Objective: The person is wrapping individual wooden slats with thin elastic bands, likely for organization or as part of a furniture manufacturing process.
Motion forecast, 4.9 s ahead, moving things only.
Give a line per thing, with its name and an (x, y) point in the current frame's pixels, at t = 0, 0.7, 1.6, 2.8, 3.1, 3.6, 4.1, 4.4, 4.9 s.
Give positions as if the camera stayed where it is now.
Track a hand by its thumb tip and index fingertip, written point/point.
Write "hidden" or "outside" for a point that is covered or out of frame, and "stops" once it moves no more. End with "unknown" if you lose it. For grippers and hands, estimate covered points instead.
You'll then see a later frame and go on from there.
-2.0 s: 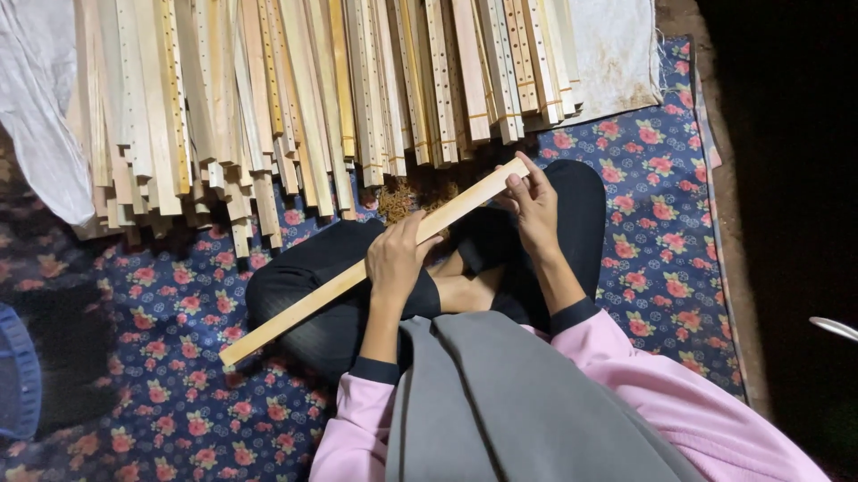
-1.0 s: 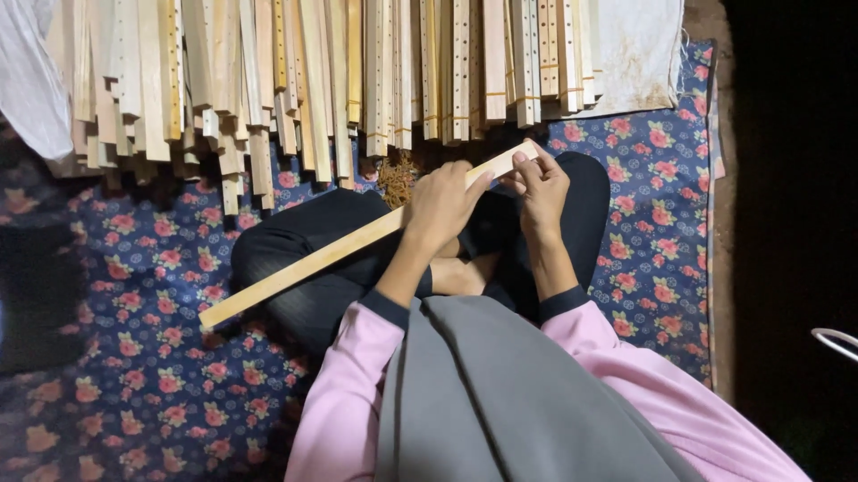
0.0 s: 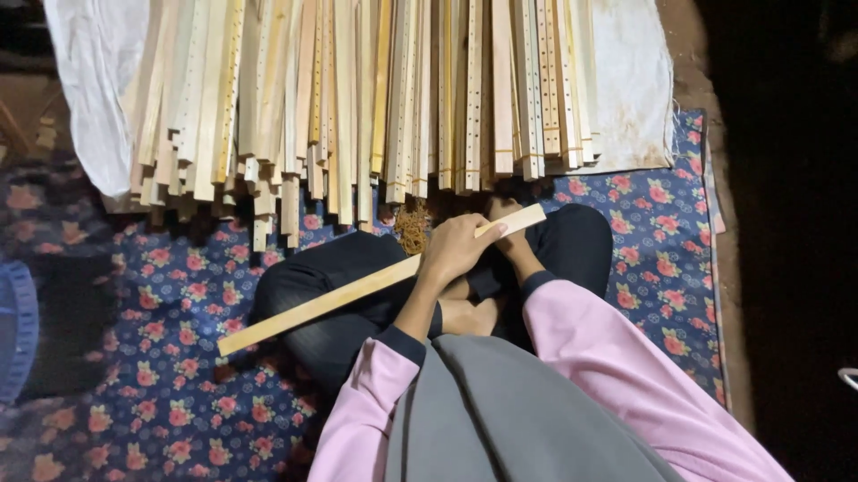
bundle of pale wooden slats: (382, 278) (391, 282) (389, 279) (384, 301) (385, 296) (363, 312) (305, 225) (367, 186) (398, 263)
thin brown rubber band: hidden (563, 216) (515, 237) (523, 267) (523, 263) hidden hidden hidden (275, 366)
left hand: (503, 229)/(486, 237) (507, 235)/(494, 240) (494, 220)/(487, 226) (507, 273)/(495, 272) (435, 269)/(430, 254) (283, 320)/(265, 338) (279, 172)/(223, 177) (386, 95)/(379, 84) (455, 227)/(451, 203)
right hand: (491, 212)/(496, 216) (565, 216)/(575, 202) (551, 265)/(550, 237) (525, 284)/(515, 261) (524, 264)/(522, 252) (508, 269)/(501, 264) (441, 336)/(437, 307) (362, 323)/(353, 286) (508, 204)/(502, 196)

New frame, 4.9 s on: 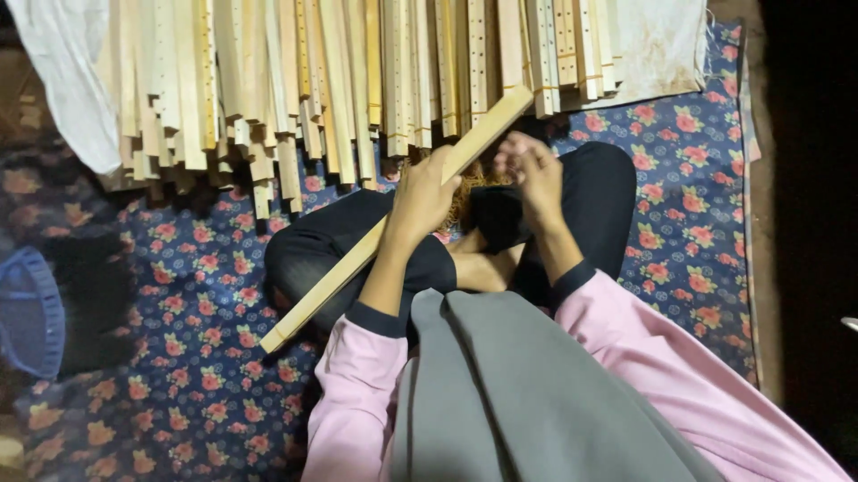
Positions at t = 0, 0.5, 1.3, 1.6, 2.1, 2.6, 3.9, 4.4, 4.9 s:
bundle of pale wooden slats: (398, 222) (396, 249) (389, 255) (385, 259) stops
thin brown rubber band: (280, 335) (267, 336) (259, 337) (252, 341) (254, 342) (254, 350) stops
thin brown rubber band: hidden hidden hidden hidden hidden (531, 174) (510, 175) (500, 185) (502, 183)
left hand: (456, 179)/(451, 152) (495, 194)/(475, 184) (489, 185)/(474, 199) (491, 192)/(475, 203) (492, 196)/(476, 207) (484, 193)/(467, 205) stops
right hand: (515, 148)/(509, 139) (533, 154)/(540, 140) (488, 171)/(491, 161) (496, 171)/(496, 162) (494, 163)/(494, 162) (527, 179)/(529, 151) (525, 183)/(525, 163) (507, 213)/(502, 206) (544, 211)/(543, 181)

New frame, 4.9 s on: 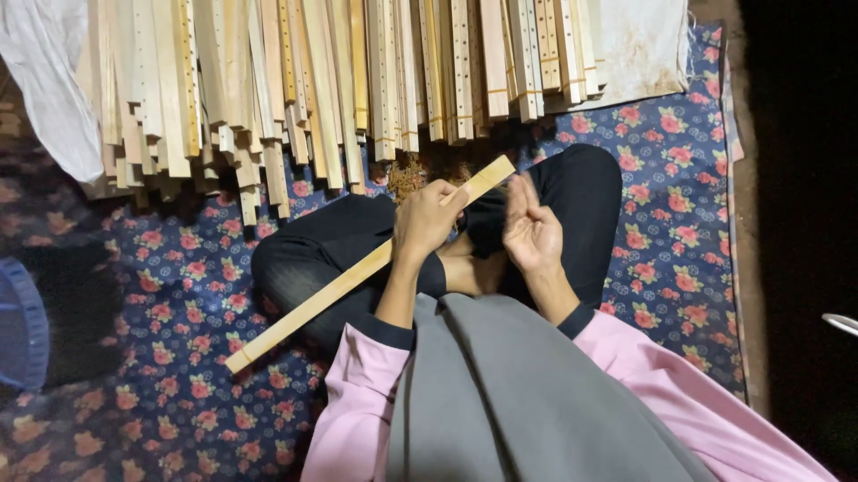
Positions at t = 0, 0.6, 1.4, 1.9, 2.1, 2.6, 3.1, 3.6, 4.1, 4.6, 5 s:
bundle of pale wooden slats: (370, 264) (372, 263) (370, 274) (361, 286) (357, 289) (359, 286) (356, 297) (362, 294) (333, 293) (346, 105) outside
thin brown rubber band: (245, 356) (247, 355) (236, 358) (213, 349) (210, 346) (207, 340) (216, 354) (221, 349) (192, 326) outside outside
thin brown rubber band: (489, 182) (498, 193) (495, 195) (502, 222) (502, 232) (505, 236) (519, 228) (524, 228) hidden hidden hidden
left hand: (467, 192)/(456, 202) (464, 191)/(459, 205) (475, 210)/(466, 220) (485, 230)/(472, 244) (491, 236)/(478, 249) (493, 235)/(480, 252) (494, 233)/(485, 251) (499, 236)/(489, 253) (500, 254)/(481, 266) (477, 206)/(433, 146) (437, 106)/(415, 83)
right hand: (532, 209)/(531, 179) (531, 203)/(518, 200) (529, 188)/(524, 178) (512, 220)/(509, 206) (512, 229)/(505, 218) (528, 226)/(525, 224) (537, 240)/(514, 215) (529, 250)/(514, 222) (509, 271)/(499, 256) (463, 229)/(461, 198) (413, 134)/(432, 100)

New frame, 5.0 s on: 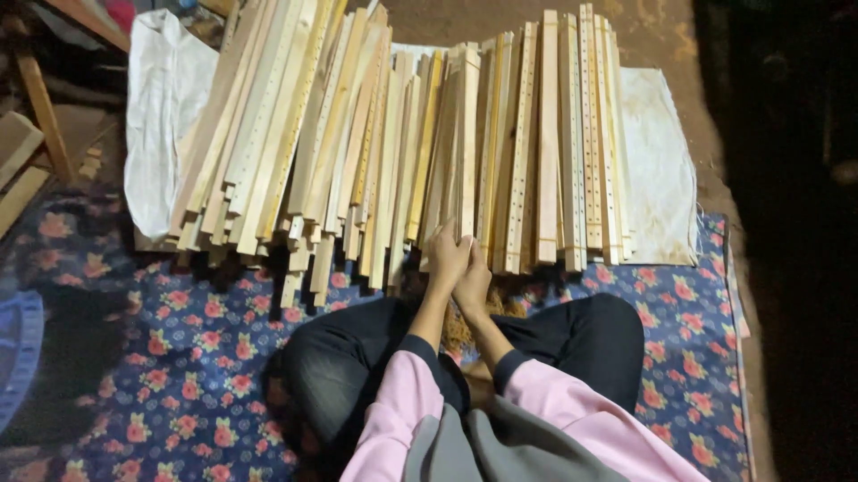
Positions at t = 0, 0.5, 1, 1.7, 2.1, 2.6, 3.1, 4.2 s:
bundle of pale wooden slats: (468, 150) (463, 141) (465, 150) (449, 169) stops
bundle of tan wooden slats: hidden hidden hidden (385, 177) (392, 178) (365, 198) (370, 201) (352, 171)
thin brown rubber band: (472, 64) (467, 53) (457, 66) (433, 77) stops
left hand: (470, 242)/(454, 219) (451, 223)/(430, 223) (440, 230)/(436, 228) (388, 274)/(384, 270) (386, 261)/(387, 261) (375, 275)/(373, 266) (377, 276)/(379, 268) (361, 263)/(355, 249)
right hand: (447, 261)/(468, 237) (442, 244)/(462, 221) (441, 243)/(447, 222) (377, 274)/(386, 267) (379, 265)/(390, 261) (386, 288)/(395, 279) (390, 283)/(388, 272) (369, 279)/(370, 266)

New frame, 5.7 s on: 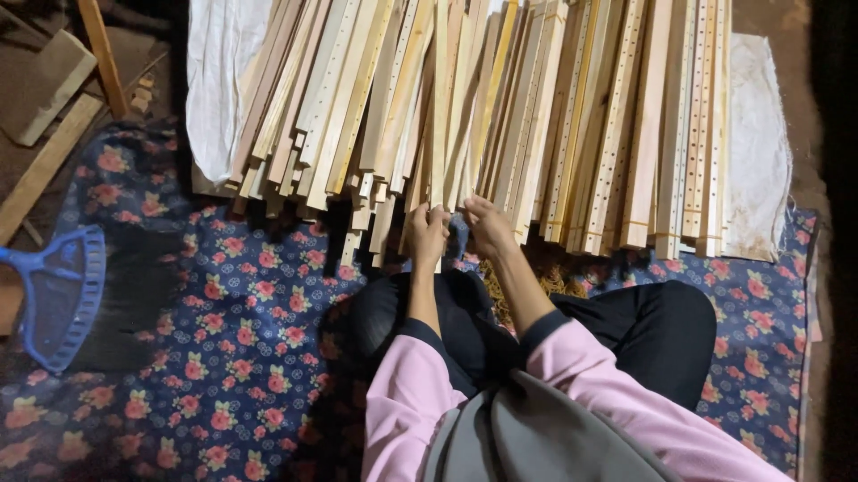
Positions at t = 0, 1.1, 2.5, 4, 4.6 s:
bundle of tan wooden slats: (440, 131) (504, 222) (479, 361) (456, 377) (460, 379)
left hand: (442, 206)/(440, 206) (472, 321)/(463, 299) (528, 348)/(533, 320) (576, 350)/(549, 350) (587, 346)/(563, 349)
right hand: (464, 199)/(469, 195) (529, 289)/(525, 278) (621, 300)/(613, 280) (561, 280)/(557, 276) (558, 343)/(565, 331)

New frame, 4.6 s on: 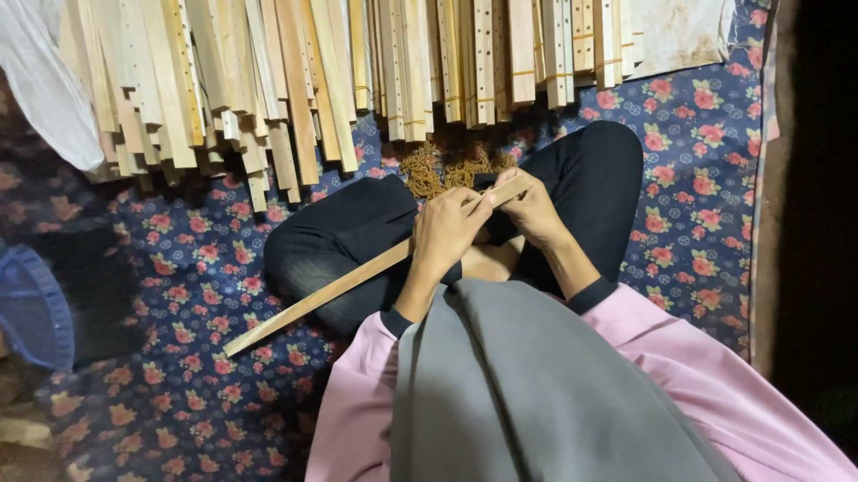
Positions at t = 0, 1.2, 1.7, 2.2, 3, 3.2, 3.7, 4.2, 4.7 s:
bundle of tan wooden slats: (374, 268) (376, 266) (367, 268) (373, 279) (363, 273) (348, 279) (264, 236) (374, 118) (385, 153)
thin brown rubber band: (493, 195) (495, 207) (501, 204) (503, 202) (508, 213) (489, 229) (446, 252) (350, 272) (259, 291)
left hand: (491, 199)/(478, 209) (482, 180)/(474, 192) (469, 179)/(464, 190) (486, 210)/(478, 214) (448, 226)/(433, 202) (284, 295)/(248, 318) (206, 255)/(199, 235) (387, 50)/(357, 10) (444, 94)/(448, 66)
right hand: (482, 203)/(489, 188) (504, 238)/(504, 237) (550, 206)/(547, 196) (531, 185)/(523, 164) (523, 226)/(510, 204) (511, 233)/(496, 210) (466, 248)/(461, 246) (397, 244)/(388, 243) (539, 52)/(541, 28)

